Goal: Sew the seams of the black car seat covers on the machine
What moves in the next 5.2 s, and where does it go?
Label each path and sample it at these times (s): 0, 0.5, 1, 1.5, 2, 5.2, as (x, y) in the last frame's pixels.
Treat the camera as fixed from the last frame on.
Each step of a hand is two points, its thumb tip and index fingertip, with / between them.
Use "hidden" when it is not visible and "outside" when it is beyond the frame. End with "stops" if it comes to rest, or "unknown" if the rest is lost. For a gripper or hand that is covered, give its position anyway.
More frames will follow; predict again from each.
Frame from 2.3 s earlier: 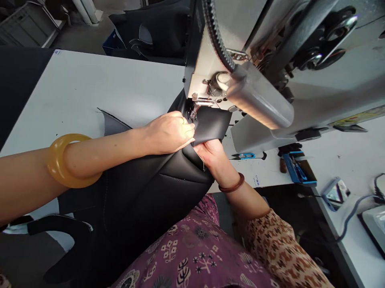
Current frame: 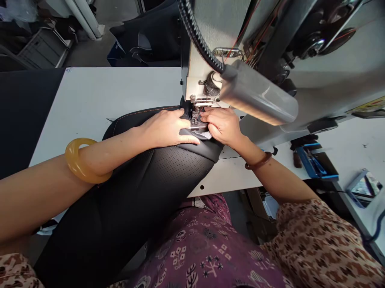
black leather car seat cover: (141, 184) (138, 182) (141, 181) (141, 181) (140, 182) (145, 163)
right hand: (209, 122)/(199, 122) (208, 117)/(196, 117) (208, 116)/(198, 116) (209, 119)/(199, 119) (209, 119)/(199, 119) (211, 116)/(204, 114)

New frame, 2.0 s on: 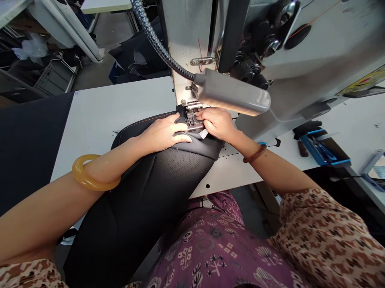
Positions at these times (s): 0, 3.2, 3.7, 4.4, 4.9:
black leather car seat cover: (147, 186) (150, 167) (153, 170) (142, 177) (169, 118)
right hand: (205, 119)/(196, 121) (207, 116)/(200, 115) (206, 117)/(213, 117) (205, 127)/(194, 126) (190, 149)/(193, 144)

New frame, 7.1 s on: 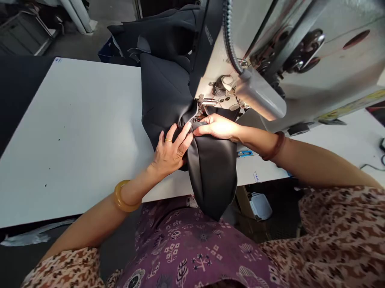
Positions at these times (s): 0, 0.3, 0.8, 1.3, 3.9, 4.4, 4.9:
black leather car seat cover: (186, 128) (186, 128) (188, 133) (192, 136) stops
left hand: (186, 151)/(192, 133) (179, 133)/(193, 129) (185, 130)/(193, 126) (182, 130)/(191, 128) stops
right hand: (194, 134)/(200, 135) (198, 131)/(201, 132) (196, 131)/(202, 133) (202, 122)/(206, 119) (200, 117)/(202, 116) stops

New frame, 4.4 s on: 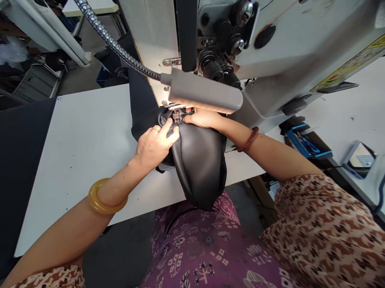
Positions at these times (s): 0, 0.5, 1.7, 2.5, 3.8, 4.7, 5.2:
black leather car seat cover: (180, 138) (180, 138) (179, 136) (176, 134) (172, 133) stops
blue thread snips: hidden hidden (254, 148) (243, 144) (230, 123) (217, 128) (214, 126)
left hand: (166, 138)/(177, 131) (165, 138)/(177, 131) (204, 123)/(200, 118) (193, 123)/(196, 126) (198, 138)/(200, 134) (202, 135)/(202, 138) (204, 138)/(203, 143)
right hand: (186, 119)/(184, 116) (184, 119)/(184, 117) (226, 153)/(220, 148) (246, 146)/(246, 147) (222, 126)/(234, 128) (218, 131)/(225, 126) (217, 126)/(221, 126)

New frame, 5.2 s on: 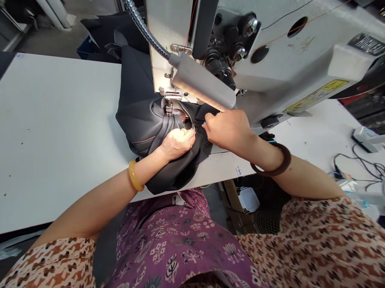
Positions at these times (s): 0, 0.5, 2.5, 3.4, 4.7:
blue thread snips: (203, 125) hidden (223, 159) stops
left hand: (192, 135)/(189, 140) (191, 137)/(188, 142) (124, 142)/(132, 128) (139, 131)/(163, 129) unknown
right hand: (206, 125)/(209, 127) (199, 125)/(200, 126) unknown

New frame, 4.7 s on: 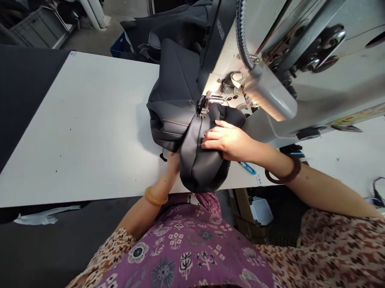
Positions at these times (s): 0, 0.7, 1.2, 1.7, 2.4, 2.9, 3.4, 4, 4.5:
black leather car seat cover: (189, 124) (190, 133) (191, 134) (192, 132) (196, 133) (196, 134) (194, 128) (196, 129) (197, 130)
right hand: (217, 147)/(204, 149) (212, 149)/(205, 148) (216, 132)/(214, 137) (221, 135)/(221, 126) (230, 137)/(224, 131) (219, 133)/(212, 135) unknown

